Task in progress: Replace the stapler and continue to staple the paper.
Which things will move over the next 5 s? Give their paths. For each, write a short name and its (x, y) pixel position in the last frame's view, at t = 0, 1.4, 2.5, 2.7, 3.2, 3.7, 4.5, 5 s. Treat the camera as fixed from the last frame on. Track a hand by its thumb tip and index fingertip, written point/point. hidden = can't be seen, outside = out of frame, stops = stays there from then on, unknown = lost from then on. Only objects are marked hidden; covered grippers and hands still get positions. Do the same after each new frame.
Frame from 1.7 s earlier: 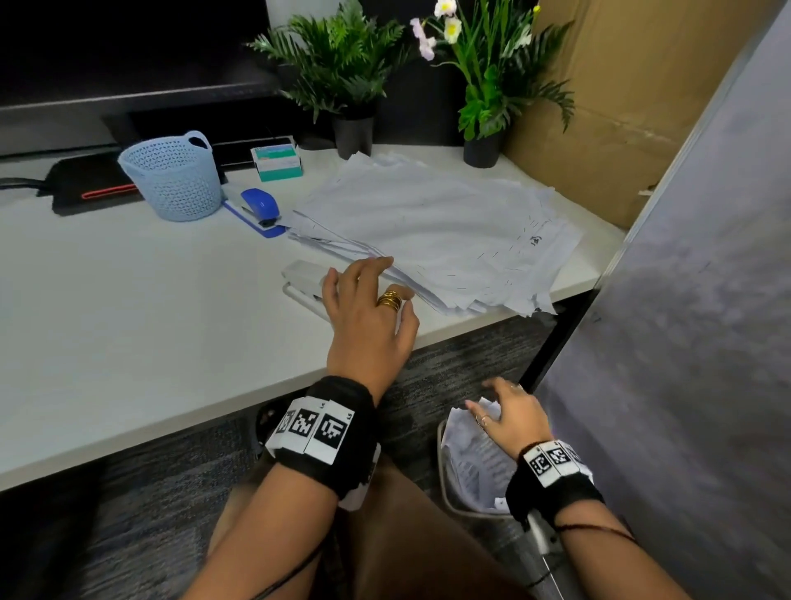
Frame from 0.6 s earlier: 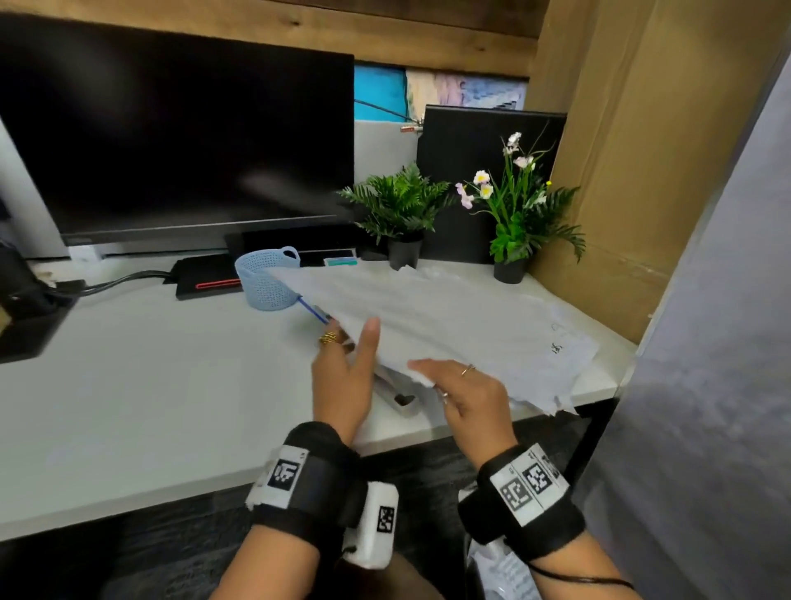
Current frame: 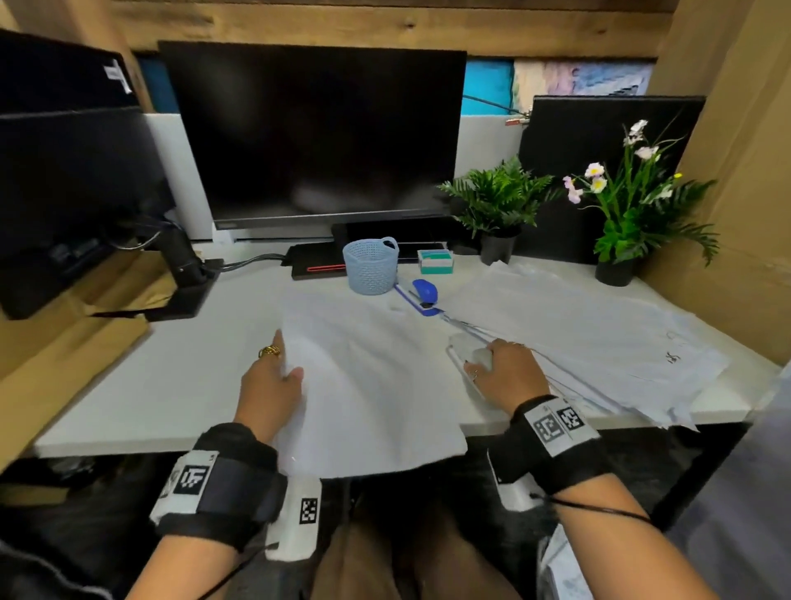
grey stapler: (470, 359) (486, 330) (499, 359) (492, 361) (497, 364) (465, 363) (458, 367) (458, 367)
creased white paper sheets: (365, 381) (430, 508) (437, 541) (435, 540) (435, 546) (449, 545) (452, 535) (495, 439)
left hand: (295, 370)/(283, 336) (431, 399)/(429, 381) (470, 413)/(443, 429) (472, 418)/(445, 427) (475, 428)/(454, 424) (435, 436)/(417, 429) (454, 436)/(447, 426) (464, 421)/(472, 417)
right hand: (468, 359)/(489, 351) (496, 325)/(493, 302) (473, 347)/(482, 373) (466, 346)/(471, 366) (476, 340)/(472, 362) (456, 346)/(474, 339) (483, 434)/(476, 429) (528, 417)/(517, 420)

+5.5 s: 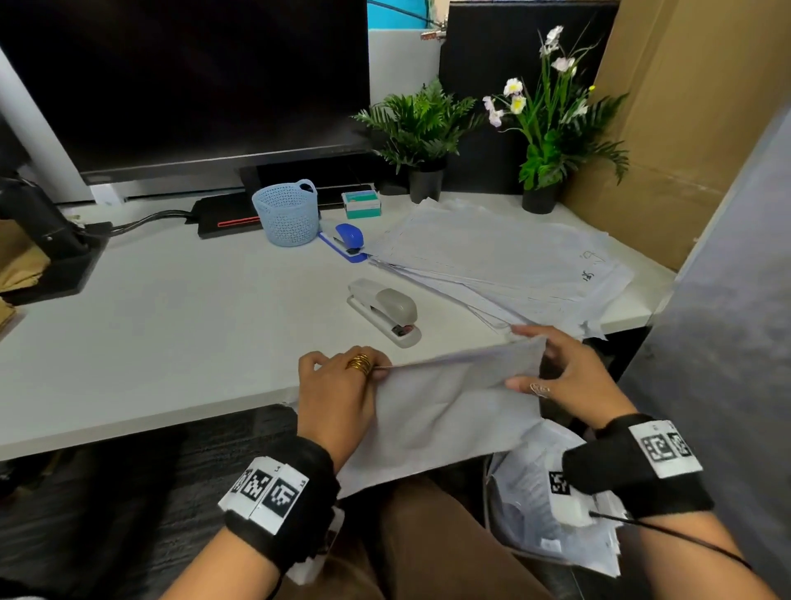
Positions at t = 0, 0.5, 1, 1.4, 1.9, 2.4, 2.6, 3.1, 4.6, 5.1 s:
creased white paper sheets: (439, 408) (564, 431) (538, 474) (533, 498) (528, 492) (554, 460) (554, 460) (554, 460) hidden hidden
white paper sheets with ragged edge: (501, 260) (501, 260) (501, 260) (501, 260) (501, 260) (501, 260) (501, 260) (495, 251) (305, 298) (286, 337)
left hand: (373, 368)/(391, 374) (500, 359)/(494, 343) (502, 347)/(495, 306) (500, 338)/(494, 310) (502, 339)/(494, 311) (502, 337)/(494, 309) (502, 337)/(498, 309) (498, 337)/(497, 304) (243, 292)/(146, 252) (224, 338)/(203, 323)
right hand: (507, 388)/(507, 340) (638, 410)/(621, 404) (584, 452)/(582, 444) (554, 495)/(552, 486) (540, 472)/(546, 467) (557, 380)/(556, 396) (559, 320)/(571, 323) (527, 295)/(544, 266) (419, 323)/(407, 262) (382, 309)/(391, 285)

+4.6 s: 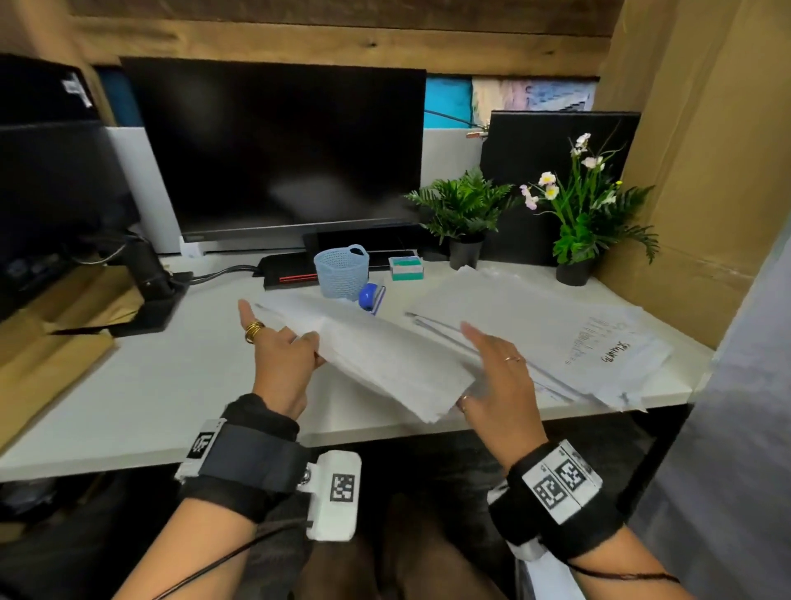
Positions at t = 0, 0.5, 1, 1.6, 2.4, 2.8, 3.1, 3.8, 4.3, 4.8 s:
grey stapler: hidden hidden (470, 331) (450, 329) (468, 358) (462, 368) (469, 366) (447, 371) (449, 360) (458, 365)
white paper sheets with ragged edge: (368, 350) (342, 383) (358, 427) (393, 492) (422, 526) (417, 532) (420, 528) (407, 532) (389, 497) (387, 463)
left hand: (314, 340)/(243, 302) (289, 380)/(272, 365) (286, 397)/(268, 364) (389, 407)/(392, 386) (453, 417)/(427, 433) (452, 435)/(428, 445) (458, 437)/(432, 441) (445, 442)/(422, 446) (394, 436)/(390, 433) (405, 430)/(422, 413)
right hand: (465, 381)/(457, 325) (428, 365)/(436, 344) (471, 343)/(478, 335) (452, 328)/(440, 307) (450, 340)/(450, 358) (431, 355)/(458, 382) (445, 336)/(458, 367) (424, 339)/(428, 357) (435, 344)/(457, 345) (464, 413)/(448, 414)

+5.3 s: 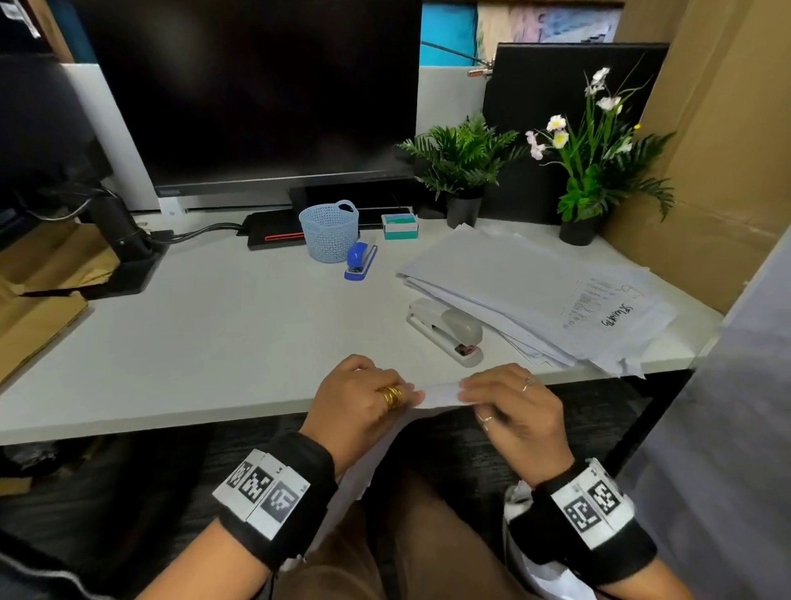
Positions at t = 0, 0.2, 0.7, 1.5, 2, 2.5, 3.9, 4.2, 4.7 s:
grey stapler: (446, 330) (446, 330) (446, 330) (446, 330) (446, 330) (446, 330) (450, 341) (433, 324) (430, 317)
white paper sheets with ragged edge: (389, 433) (429, 450) (601, 481) (557, 520) (544, 540) (580, 524) hidden hidden hidden
plain white paper sheets: (513, 282) (513, 282) (513, 282) (513, 282) (513, 282) (513, 282) (337, 300) (320, 356) (352, 374)
left hand: (418, 397)/(423, 396) (437, 402)/(451, 403) (557, 411)/(556, 368) (552, 424)/(560, 357) (557, 423)/(561, 355) (539, 408)/(558, 353) (326, 315)/(306, 278) (278, 383)/(250, 354) (289, 380)/(267, 330)
right hand: (481, 392)/(463, 391) (515, 417)/(520, 375) (669, 463)/(647, 460) (612, 490)/(603, 480) (537, 505)/(556, 501) (604, 336)/(603, 349) (449, 320)/(460, 314) (430, 310)/(452, 305) (451, 299)/(446, 309)

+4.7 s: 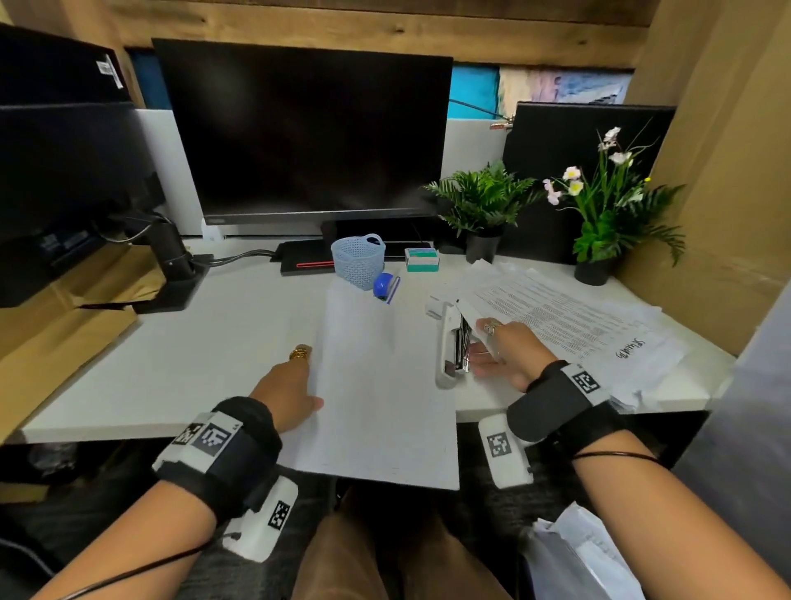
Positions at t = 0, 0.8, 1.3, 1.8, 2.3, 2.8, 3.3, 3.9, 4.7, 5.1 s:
grey stapler: (452, 346) (422, 366) (436, 324) (465, 321) (473, 322) (480, 327) (485, 336) (468, 354) (457, 362) (457, 362)
plain white paper sheets: (377, 396) (372, 392) (356, 423) (392, 429) (406, 428) (414, 427) (410, 439) (403, 457) (416, 429) (432, 416)
left hand: (320, 398)/(301, 350) (323, 386)/(305, 364) (319, 350)/(316, 332) (400, 360)/(396, 327) (424, 348)/(416, 320) (436, 354)/(426, 329) (434, 372)/(401, 396) (391, 374)/(356, 392) (397, 375)/(407, 374) (414, 380)/(416, 370)
right hand: (473, 330)/(468, 340) (419, 354)/(423, 351) (427, 327)/(420, 309) (446, 300)/(470, 274) (466, 279)/(457, 280) (465, 292)/(465, 293) (488, 287)/(476, 293) (453, 322)/(471, 326) (439, 384)/(427, 375) (456, 376)/(454, 367)

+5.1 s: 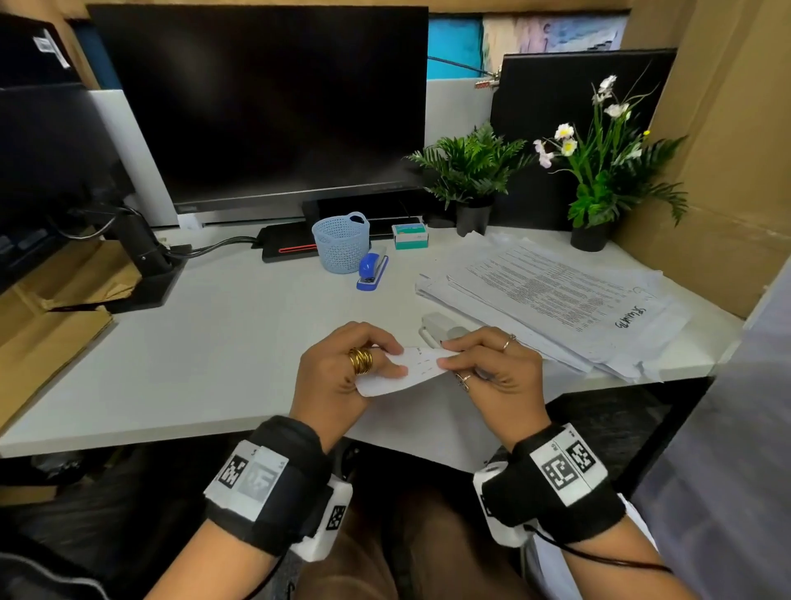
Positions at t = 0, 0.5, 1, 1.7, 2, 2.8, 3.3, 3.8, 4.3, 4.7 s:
plain white paper sheets: (420, 406) (531, 440) (649, 484) (646, 487) (647, 493) (638, 510) (594, 527) (619, 543) stops
printed paper sheets with handwritten heading: (556, 297) (556, 297) (556, 297) (556, 297) (556, 297) (556, 297) (556, 297) (556, 297) (561, 282) (565, 266)
left hand: (399, 369)/(401, 358) (484, 407)/(485, 396) (571, 401)/(559, 386) (570, 413)/(572, 364) (570, 413)/(573, 364) (567, 418)/(573, 364) (576, 420)/(574, 365) (575, 416)/(576, 364) (570, 411)/(572, 364) (569, 336)/(567, 320)
right hand: (445, 360)/(442, 352) (552, 398)/(551, 347) (702, 490)/(664, 471) (716, 493)/(697, 483) (727, 495)/(706, 491) (709, 554)/(683, 526) (627, 544)/(615, 536) (608, 468)/(615, 471) (585, 344)/(579, 332) (614, 304)/(600, 294)

